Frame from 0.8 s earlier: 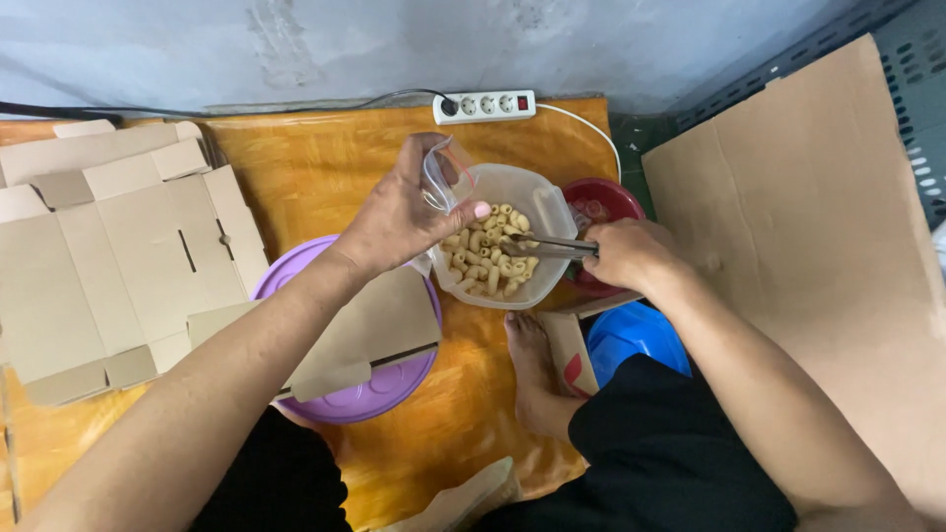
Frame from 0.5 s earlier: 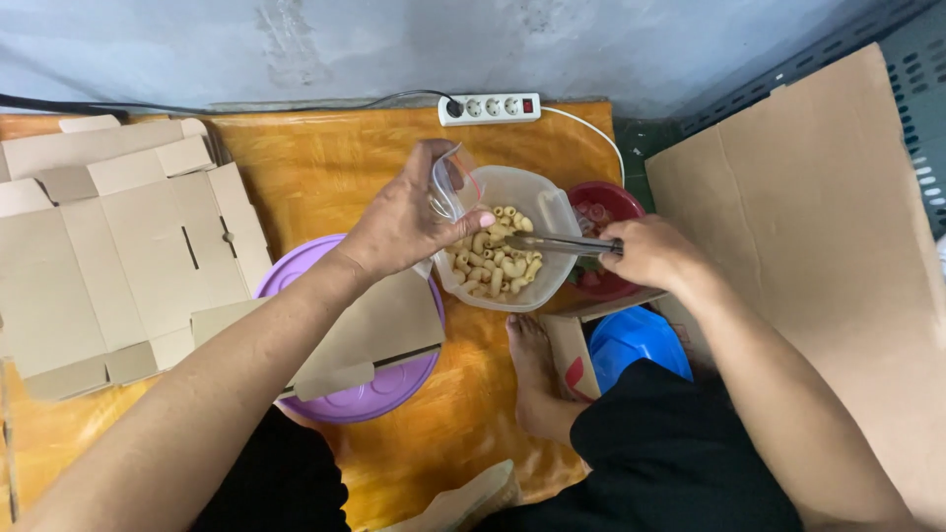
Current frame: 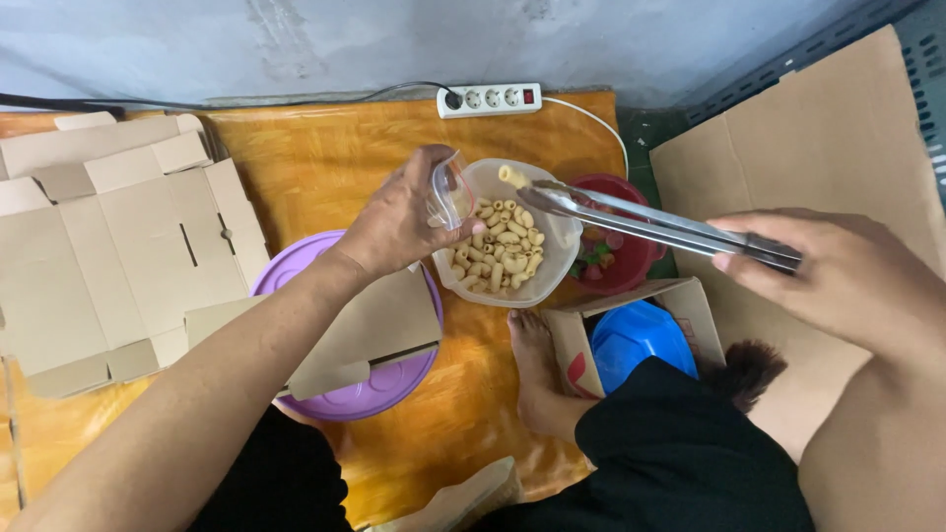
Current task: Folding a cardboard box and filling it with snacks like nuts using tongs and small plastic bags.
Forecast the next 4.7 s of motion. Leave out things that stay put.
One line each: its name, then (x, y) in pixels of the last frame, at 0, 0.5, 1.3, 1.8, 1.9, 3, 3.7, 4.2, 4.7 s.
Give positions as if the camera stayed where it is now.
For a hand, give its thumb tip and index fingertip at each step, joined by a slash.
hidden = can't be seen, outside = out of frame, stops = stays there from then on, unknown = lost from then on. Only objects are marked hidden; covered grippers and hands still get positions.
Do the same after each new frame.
metal tongs: (658, 225) (635, 261) (574, 231) (526, 237) (524, 234) (673, 203) (671, 235) (550, 226) (525, 221)
small clear plastic bag: (449, 194) (468, 213) (462, 196) (461, 200) (463, 202) (448, 197) (445, 191) (445, 182) (444, 182)
curved yellow snack piece: (513, 176) (487, 212) hidden hidden hidden hidden hidden hidden hidden
left hand: (480, 229)/(449, 158) (485, 235)/(467, 179) (480, 234)/(465, 158) (484, 237)/(464, 161) (485, 239)/(464, 162) (477, 231)/(448, 160) (471, 223)/(447, 153) stops
right hand: (721, 259)/(716, 231) (719, 320)/(707, 255) (612, 257)/(608, 231) (569, 242)/(549, 234) (570, 239)/(549, 232) (756, 265)/(748, 207) (731, 288)/(717, 222) (585, 245)/(576, 223) (557, 236)/(548, 213)

